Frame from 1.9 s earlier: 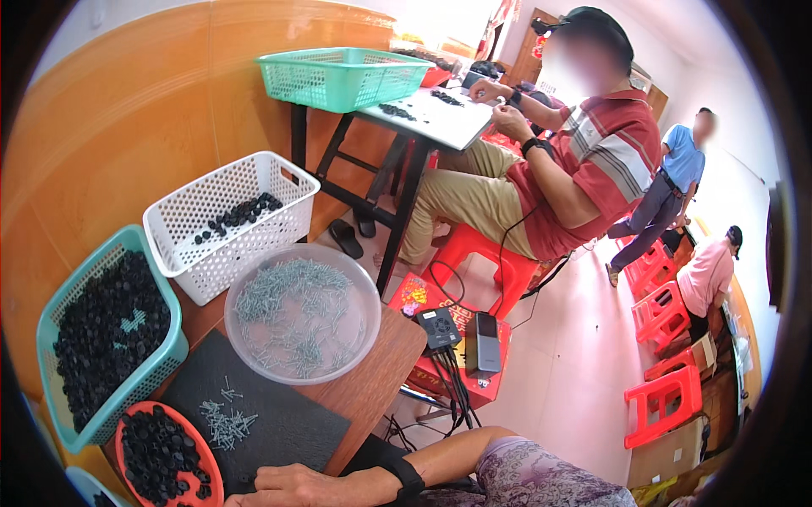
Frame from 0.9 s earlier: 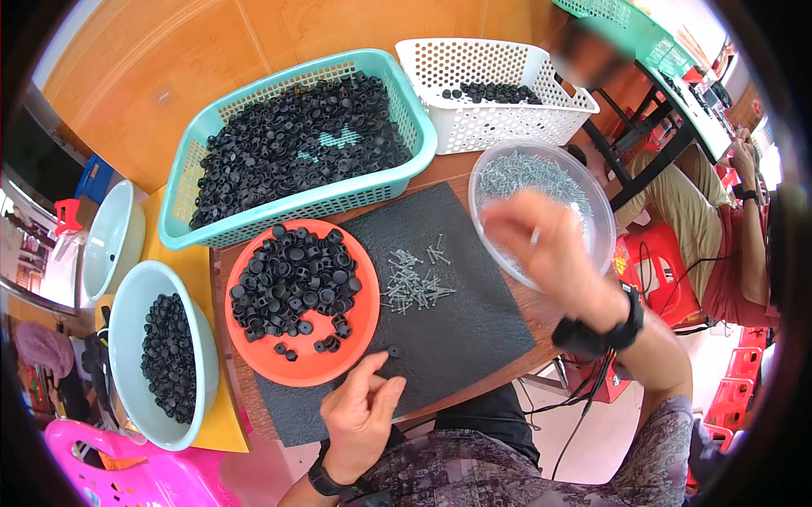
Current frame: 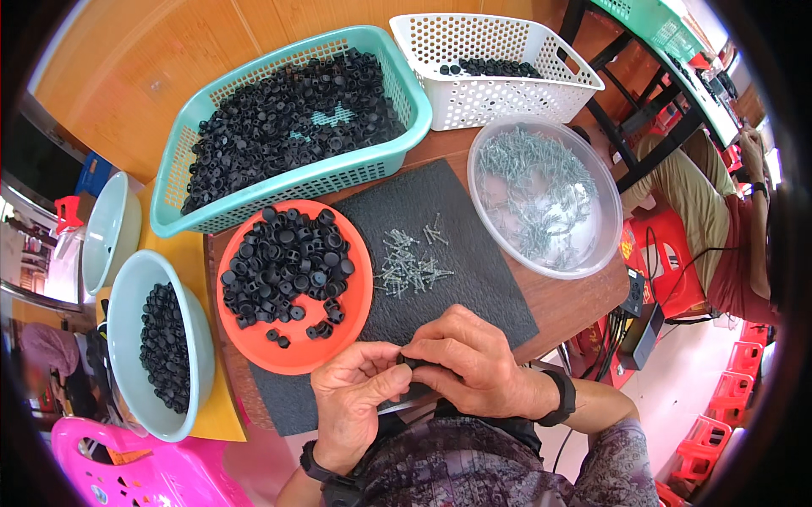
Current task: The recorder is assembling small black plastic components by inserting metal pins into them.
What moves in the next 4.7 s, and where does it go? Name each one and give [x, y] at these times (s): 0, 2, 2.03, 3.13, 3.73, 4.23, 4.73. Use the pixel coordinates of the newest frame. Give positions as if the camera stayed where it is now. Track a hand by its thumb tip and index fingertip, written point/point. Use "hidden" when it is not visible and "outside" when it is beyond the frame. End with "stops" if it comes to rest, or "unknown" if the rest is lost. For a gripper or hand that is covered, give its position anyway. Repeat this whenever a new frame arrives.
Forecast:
small black plastic disc: [403, 361] [406, 368] [404, 368] hidden [398, 370] [392, 376] [403, 379]
right hand: [419, 372]/[415, 348] [427, 349]/[433, 334] [430, 342]/[437, 326] [440, 303]/[425, 297] [445, 316]/[448, 306] [433, 356]/[420, 340] [424, 376]/[417, 366]

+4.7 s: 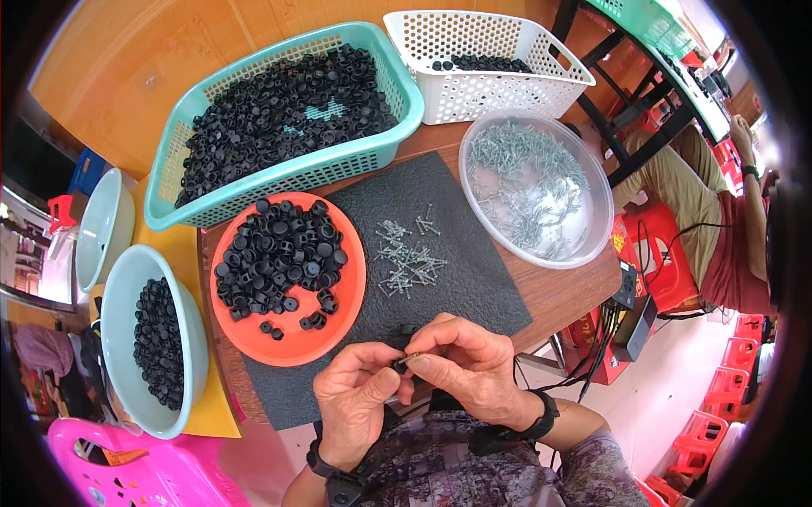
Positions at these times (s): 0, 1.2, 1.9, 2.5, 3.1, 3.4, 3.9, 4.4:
small black plastic disc: [398, 366] [399, 361] [389, 363] [385, 359] [378, 361] [379, 364] [392, 370] [398, 370]
thin metal pin: [410, 357] [407, 362] [398, 361] [394, 356] [385, 359] [385, 361] [400, 364] hidden
black plastic cap housing: [406, 331] [406, 331] [406, 331] [404, 354] [399, 365] [402, 369] [414, 356] [412, 363]
left hand: [390, 373]/[392, 353] [395, 368]/[393, 352] [385, 367]/[384, 353] [380, 365]/[377, 354] [365, 367]/[373, 351] [364, 369]/[374, 354] [388, 376]/[381, 359] [399, 379]/[384, 361]
right hand: [419, 364]/[412, 354] [416, 364]/[416, 355] [434, 349]/[426, 325] [419, 364]/[411, 342] [407, 380]/[401, 350] [408, 381]/[402, 353] [425, 359]/[405, 341] [426, 363]/[404, 351]

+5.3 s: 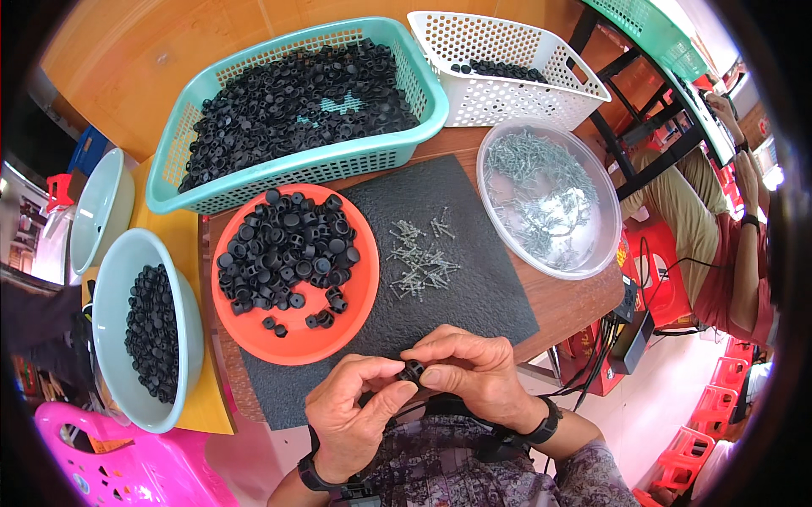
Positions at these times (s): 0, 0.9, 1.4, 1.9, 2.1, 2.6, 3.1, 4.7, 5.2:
left hand: [411, 386]/[393, 365] [418, 385]/[398, 364] [424, 388]/[408, 356] [420, 383]/[410, 354] [423, 385]/[408, 353] [418, 383]/[404, 365] [416, 389]/[397, 367] [290, 330]/[283, 314] [309, 324]/[300, 318]
right hand: [425, 375]/[410, 353] [425, 381]/[413, 356] [428, 376]/[423, 366] [423, 375]/[427, 364] [423, 375]/[431, 368] [422, 380]/[428, 363] [405, 403]/[417, 369] [540, 68]/[543, 47] [483, 250]/[484, 239]

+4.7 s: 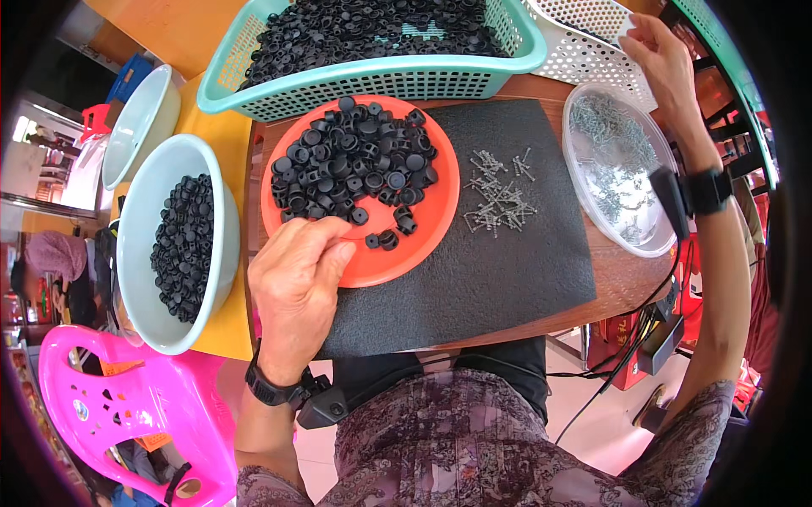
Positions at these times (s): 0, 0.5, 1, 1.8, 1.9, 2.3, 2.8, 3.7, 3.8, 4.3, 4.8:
small black plastic disc: hidden hidden [369, 239] hidden hidden hidden [492, 258] [492, 247] [491, 247] [479, 241] [484, 258]
thin metal pin: hidden hidden hidden hidden hidden [513, 234] [508, 235] [497, 237] [497, 239] [494, 252] [490, 265]
left hand: [346, 248]/[342, 229] [367, 246]/[359, 236] [363, 244]/[364, 232] [445, 308]/[454, 295] [446, 307]/[458, 293] [454, 304]/[460, 284] [494, 265]/[491, 246] [491, 258]/[488, 236] [490, 256]/[487, 234] [474, 252]/[466, 233] [488, 261]/[477, 241]
right hand: [629, 41]/[632, 23] [565, 198]/[568, 187] [504, 235]/[499, 226] [516, 232]/[513, 222] [516, 239]/[514, 229] [514, 242]/[514, 230] [498, 257]/[494, 253] [503, 245]/[502, 243] [502, 246]/[497, 245] [508, 254]/[500, 254] [509, 264]/[499, 270]

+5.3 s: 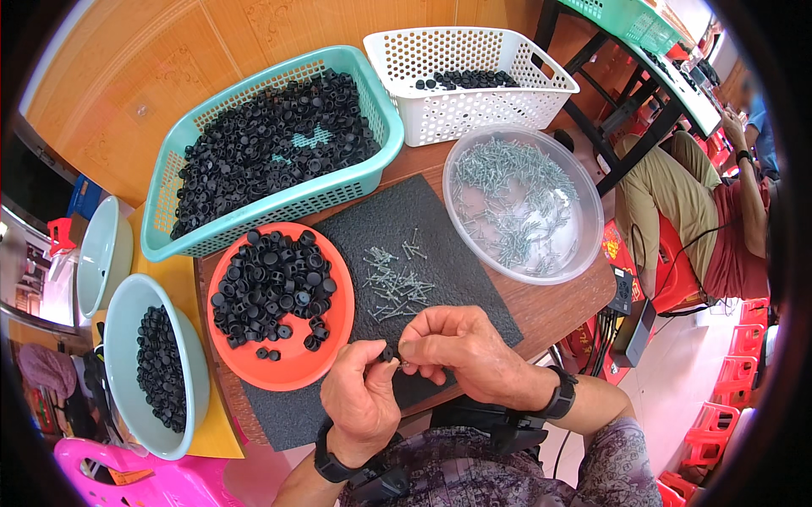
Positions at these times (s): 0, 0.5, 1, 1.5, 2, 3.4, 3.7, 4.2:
small black plastic disc: [386, 354] [383, 367] [380, 353] [384, 348] [372, 358] [392, 380] [397, 383] [391, 381]
thin metal pin: [396, 359] [393, 368] [393, 370] [393, 372] [392, 374] hidden hidden [399, 383]
left hand: [391, 357]/[373, 344] [388, 370]/[366, 359] [385, 354]/[370, 344] [395, 356]/[378, 341] [379, 362]/[370, 353] [393, 391]/[389, 365] [402, 392]/[392, 371] [395, 392]/[385, 371]
right hand: [407, 348]/[405, 353] [403, 362]/[392, 355] [418, 348]/[418, 340] [408, 367]/[408, 355] [406, 376]/[409, 360] [420, 387]/[421, 376] [421, 385]/[420, 373] [413, 389]/[408, 375]

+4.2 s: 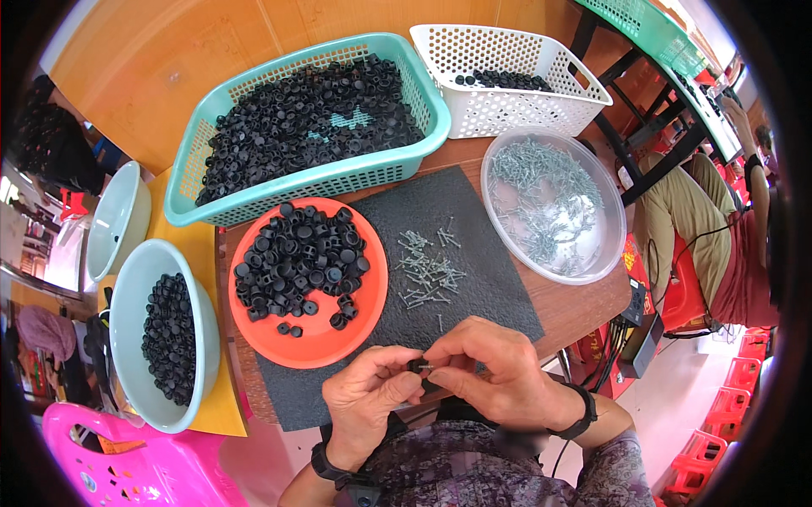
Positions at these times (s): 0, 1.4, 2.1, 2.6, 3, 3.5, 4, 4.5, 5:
small black plastic disc: [416, 365] [408, 377] [379, 395] [374, 396] [378, 398] [374, 399] [355, 376] [377, 360] [396, 372]
thin metal pin: [428, 366] hidden [389, 393] [385, 395] [388, 396] [385, 396] [364, 373] [383, 353] [405, 368]
black plastic cap housing: hidden hidden hidden hidden hidden [322, 308] [380, 365] [399, 371] [427, 363]
left hand: [420, 376]/[411, 354] [417, 387]/[406, 368] [381, 400]/[376, 381] [378, 405]/[375, 386] [382, 406]/[377, 386] [381, 406]/[375, 388] [360, 387]/[354, 367] [383, 369]/[369, 351] [396, 380]/[385, 363]
right hand: [441, 374]/[439, 358] [418, 380]/[419, 371] [346, 324]/[326, 313] [335, 313]/[326, 298] [306, 310]/[285, 298] [331, 313]/[321, 295] [392, 379]/[386, 350] [401, 384]/[398, 358] [436, 370]/[426, 343]

